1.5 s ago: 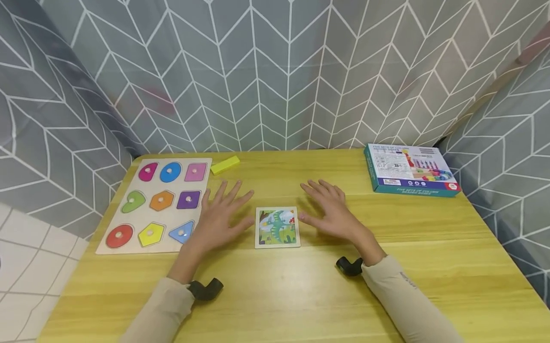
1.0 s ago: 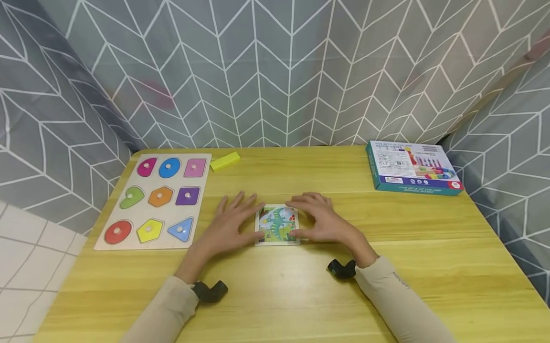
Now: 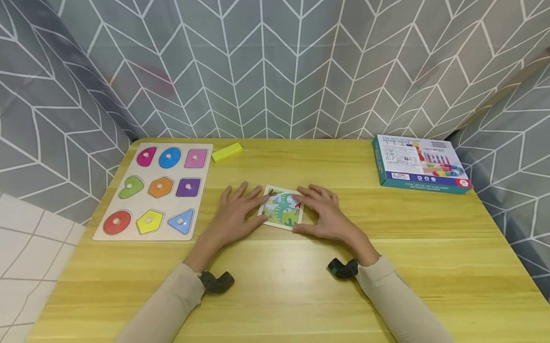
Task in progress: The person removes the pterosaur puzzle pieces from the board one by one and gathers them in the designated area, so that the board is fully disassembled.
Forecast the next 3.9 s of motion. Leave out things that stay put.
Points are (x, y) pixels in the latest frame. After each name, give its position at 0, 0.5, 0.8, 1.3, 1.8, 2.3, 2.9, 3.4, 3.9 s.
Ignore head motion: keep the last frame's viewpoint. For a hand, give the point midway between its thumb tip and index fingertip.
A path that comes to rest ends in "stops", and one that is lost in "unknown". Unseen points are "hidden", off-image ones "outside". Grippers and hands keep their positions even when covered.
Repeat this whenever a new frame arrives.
brown, green and white jigsaw piece: (273, 194) (275, 193) (276, 192) (280, 192) (285, 193) stops
left hand: (266, 207) (270, 211) (271, 212) (274, 213) (276, 214) (278, 216) (279, 219) unknown
right hand: (290, 213) (291, 212) (291, 210) (292, 200) (286, 199) stops

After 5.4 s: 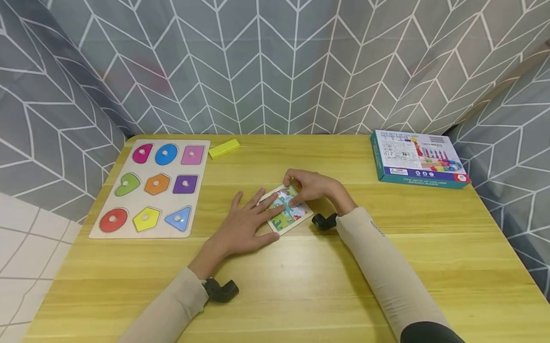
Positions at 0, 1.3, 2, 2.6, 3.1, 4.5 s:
right hand: (286, 196) (288, 185) (287, 187) (287, 190) (279, 191) (276, 190)

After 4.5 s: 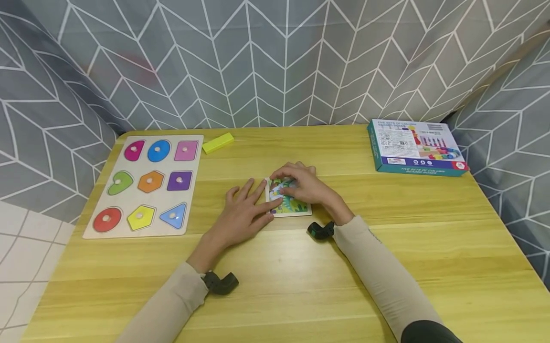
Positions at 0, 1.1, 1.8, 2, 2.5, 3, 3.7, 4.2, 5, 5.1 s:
brown, green and white jigsaw piece: (276, 185) (276, 185) (282, 177) (286, 174) (288, 167) (294, 159) stops
right hand: (272, 185) (270, 186) (278, 175) (282, 172) (285, 165) (290, 157) (290, 153) (291, 151) (294, 154) (294, 155)

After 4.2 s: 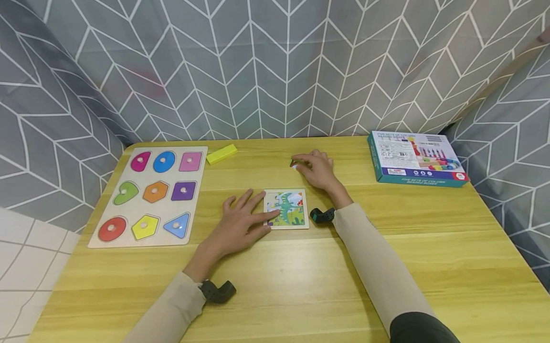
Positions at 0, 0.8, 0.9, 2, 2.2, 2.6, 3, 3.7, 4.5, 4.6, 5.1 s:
right hand: (292, 161) (295, 163) (296, 164) (287, 189) (284, 194) (283, 196) (283, 196) (281, 196) stops

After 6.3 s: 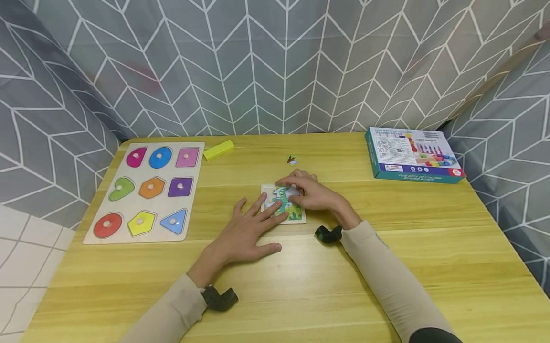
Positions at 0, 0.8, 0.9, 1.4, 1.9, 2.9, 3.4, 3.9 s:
light blue and teal jigsaw piece: (281, 192) (282, 193) (282, 193) (283, 193) (282, 192) (283, 192) (284, 191) (291, 181)
right hand: (280, 191) (283, 190) (283, 190) (283, 191) (282, 190) (280, 192) (281, 191) (290, 181)

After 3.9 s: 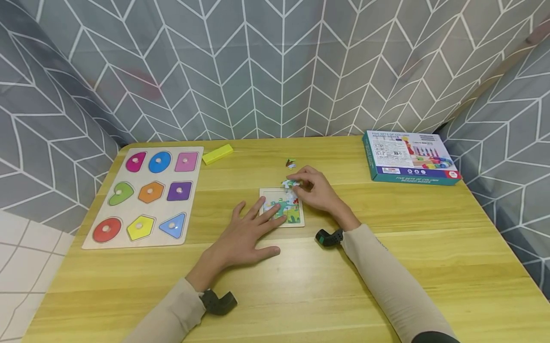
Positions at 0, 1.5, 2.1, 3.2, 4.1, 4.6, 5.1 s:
light blue and teal jigsaw piece: (290, 184) (310, 164) stops
right hand: (289, 183) (309, 163) (307, 162) (306, 161) (309, 160) (310, 161) (303, 170)

